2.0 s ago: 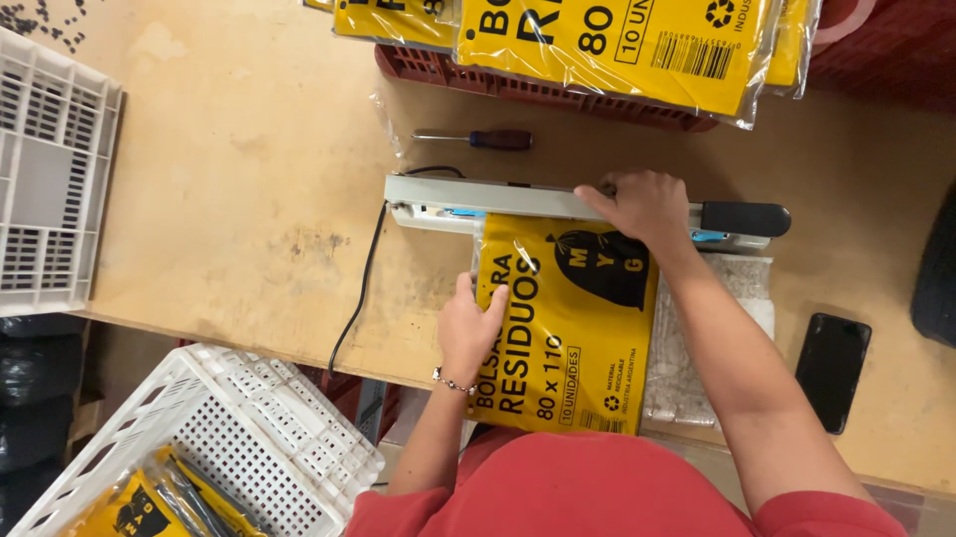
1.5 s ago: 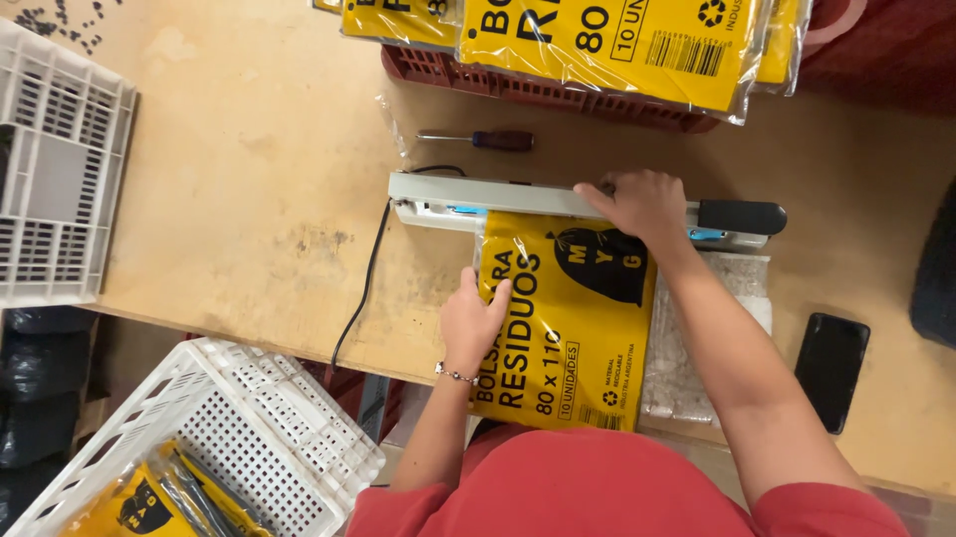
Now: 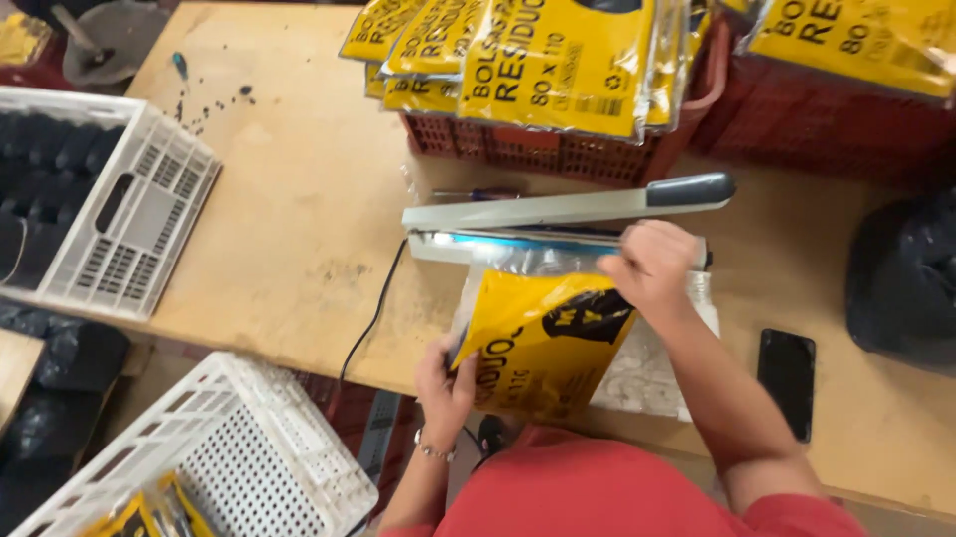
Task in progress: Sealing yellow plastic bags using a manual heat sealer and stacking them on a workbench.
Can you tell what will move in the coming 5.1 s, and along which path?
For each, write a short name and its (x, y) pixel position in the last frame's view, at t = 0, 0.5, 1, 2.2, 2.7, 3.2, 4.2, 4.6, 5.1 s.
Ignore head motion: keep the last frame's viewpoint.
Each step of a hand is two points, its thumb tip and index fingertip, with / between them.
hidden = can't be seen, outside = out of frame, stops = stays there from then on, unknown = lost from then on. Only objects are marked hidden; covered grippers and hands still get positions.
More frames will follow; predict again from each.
yellow pack of trash bags: (541, 340) (588, 298) (877, 82) hidden hidden hidden hidden hidden hidden
yellow pack of trash bags: (137, 519) hidden hidden outside outside (237, 478) (458, 341) (562, 318) (567, 316)
left hand: (470, 352)/(462, 346) (487, 296)/(466, 276) (551, 298)/(545, 268) outside outside (238, 493)/(209, 515) (403, 378)/(380, 360) (512, 272)/(505, 278) (498, 241)/(497, 242)
right hand: (625, 251)/(640, 270) (647, 335)/(647, 302) outside unknown

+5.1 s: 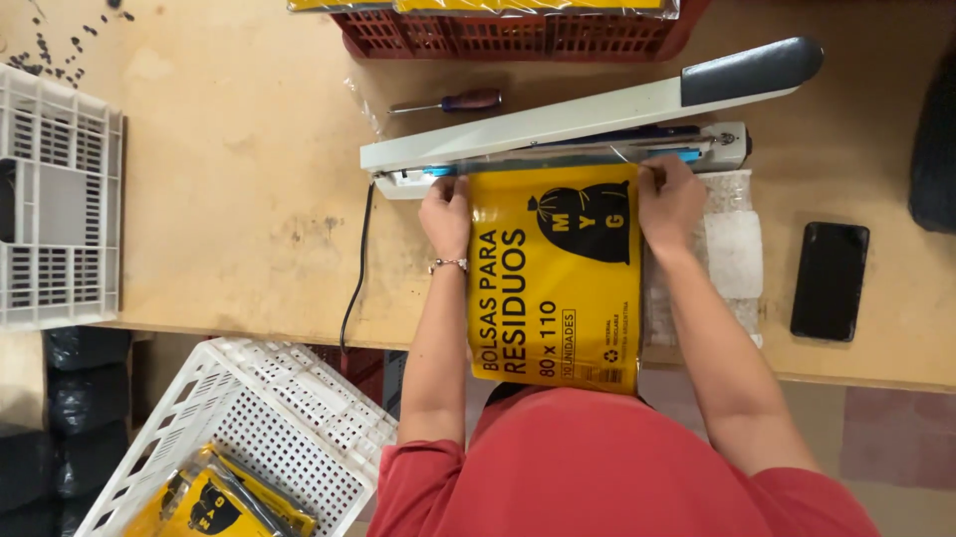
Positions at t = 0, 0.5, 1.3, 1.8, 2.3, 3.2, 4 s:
heat sealer with black-handled lever: (583, 119) (583, 119) (561, 152) (564, 162) (567, 163) (568, 162) (573, 99)
left hand: (464, 180)/(464, 180) (457, 187)/(448, 191) (457, 180)/(447, 191) (492, 245)/(462, 239) (502, 245)/(472, 249) (507, 252)/(474, 257) (497, 280)/(483, 281)
right hand: (645, 171)/(645, 169) (645, 154)/(630, 150) (562, 112)/(598, 140) (549, 131)/(586, 137) (551, 135)/(587, 137) (552, 137)/(587, 136) (546, 114)/(541, 123)

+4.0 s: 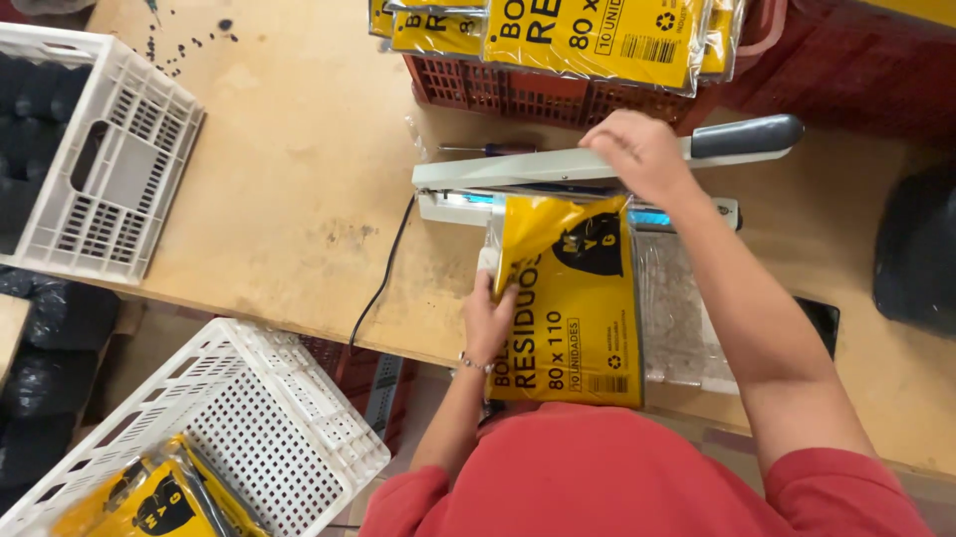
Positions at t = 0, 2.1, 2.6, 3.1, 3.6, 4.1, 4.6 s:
yellow pack of trash bags: (157, 501) outside (148, 535) (275, 424) (116, 435) (504, 262) (563, 285)
heat sealer with black-handled lever: (597, 161) (558, 145) stops
left hand: (518, 289)/(505, 289) (234, 493)/(212, 504) (204, 493)/(194, 498) (255, 443)/(242, 465) (168, 456)/(151, 457) (425, 283)/(427, 274) (496, 206)/(492, 216)

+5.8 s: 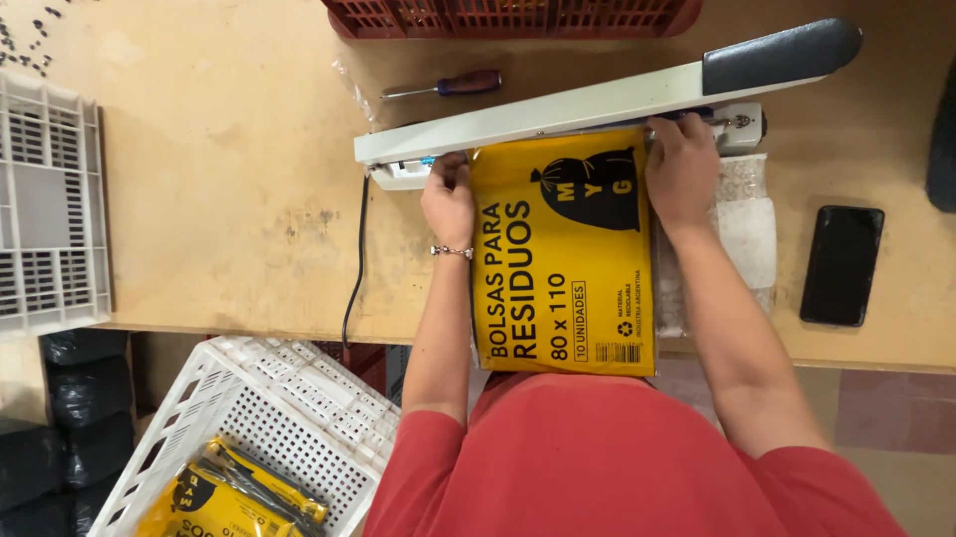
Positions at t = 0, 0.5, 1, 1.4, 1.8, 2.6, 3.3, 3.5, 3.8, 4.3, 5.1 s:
yellow pack of trash bags: (563, 254) (562, 256) (562, 265) (563, 262) (566, 262) (566, 263) (549, 261) (528, 269) (451, 297) (332, 256) (329, 257)
yellow pack of trash bags: (217, 501) (217, 501) (217, 501) (217, 501) (217, 501) (217, 501) (217, 501) (217, 501) (217, 501) (217, 501) (250, 483)
heat sealer with black-handled lever: (595, 104) (583, 120) (563, 137) (561, 138) (561, 137) (563, 137) (575, 106) (587, 97) stops
left hand: (463, 167)/(461, 159) (462, 166)/(455, 174) (500, 223)/(466, 213) (507, 240)/(470, 233) (505, 239)/(468, 233) (503, 241)/(468, 235) (474, 261)/(465, 257) (443, 287)/(441, 286) (359, 342)/(353, 338) (268, 478)/(255, 484) (282, 460)/(267, 480)
right hand: (662, 133)/(650, 129) (566, 91)/(618, 115) (563, 115)/(585, 115) (561, 113)/(585, 113) (555, 112)/(584, 112) (554, 116)/(585, 115) (579, 113)/(578, 98) (576, 191)/(581, 161) (480, 275)/(497, 236) (367, 245)/(361, 210) (390, 303)/(376, 286)

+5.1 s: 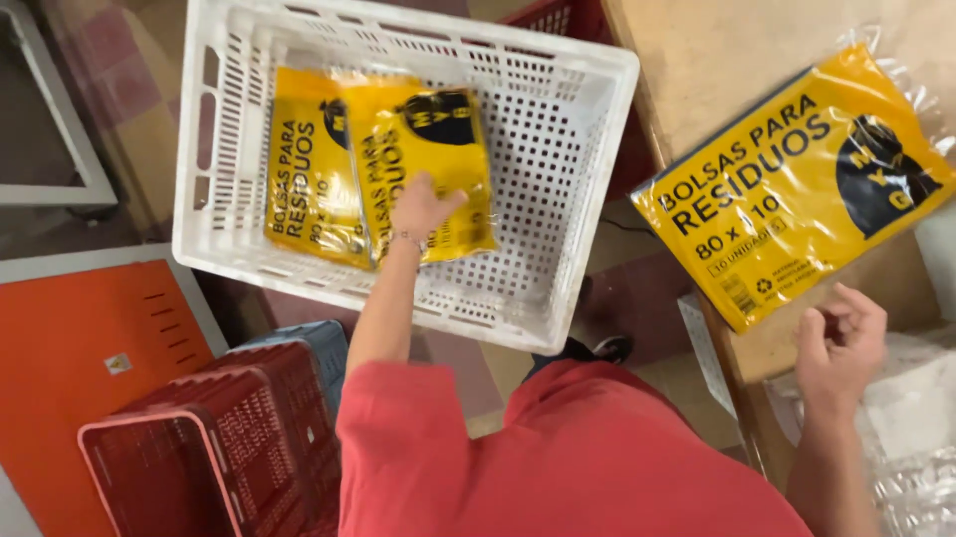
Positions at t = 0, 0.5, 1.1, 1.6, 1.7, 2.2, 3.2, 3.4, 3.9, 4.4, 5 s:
yellow pack of trash bags: (421, 172) (507, 176) outside (945, 501) (922, 492) (926, 471) (906, 452) (917, 456) (886, 440) (923, 457) (923, 450)
left hand: (456, 194)/(419, 183) (454, 170)/(441, 172) (808, 460)/(838, 443) outside outside outside outside outside outside outside outside/(934, 378)
right hand: (819, 310)/(841, 289) (794, 346)/(800, 329) (909, 420)/outside outside outside outside outside outside outside outside outside

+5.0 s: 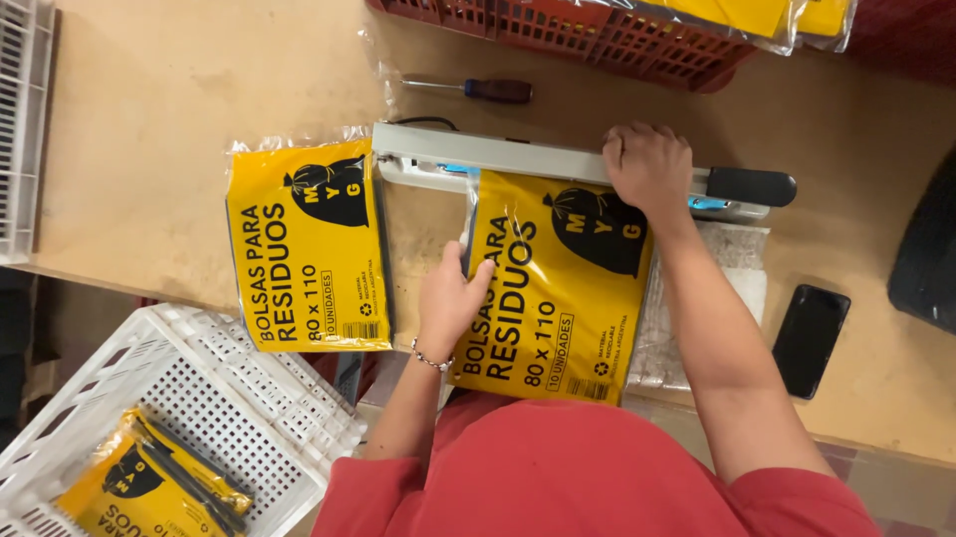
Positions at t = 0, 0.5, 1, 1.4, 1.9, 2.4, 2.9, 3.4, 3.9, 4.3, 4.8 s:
yellow pack of trash bags: (550, 286) (552, 286) (557, 292) (550, 292) (404, 291) (331, 240) stops
yellow pack of trash bags: (142, 485) (142, 485) (142, 485) (142, 485) (142, 485) (142, 485) (146, 509) (144, 508) (153, 494) (162, 462) (531, 322)
heat sealer with black-handled lever: (580, 166) (580, 166) (584, 168) (588, 168) (533, 220) stops
left hand: (490, 263)/(471, 264) (497, 270)/(470, 258) (502, 272)/(474, 270) (486, 279)/(472, 268) (316, 313)/(311, 313) (157, 428)/(138, 422) (203, 491)/(169, 501) (190, 486)/(175, 485) (175, 480)/(180, 476) (194, 494)/(178, 489) (488, 330)/(472, 305)
right hand: (614, 140)/(617, 145) (616, 141)/(617, 147) (619, 144)/(623, 152) (614, 131)/(616, 122) (423, 292)/(423, 289) (340, 323)/(314, 293) (302, 344)/(299, 338) (282, 403)/(279, 408) (302, 410)/(295, 421) (236, 424)/(216, 385) (583, 316)/(578, 286)

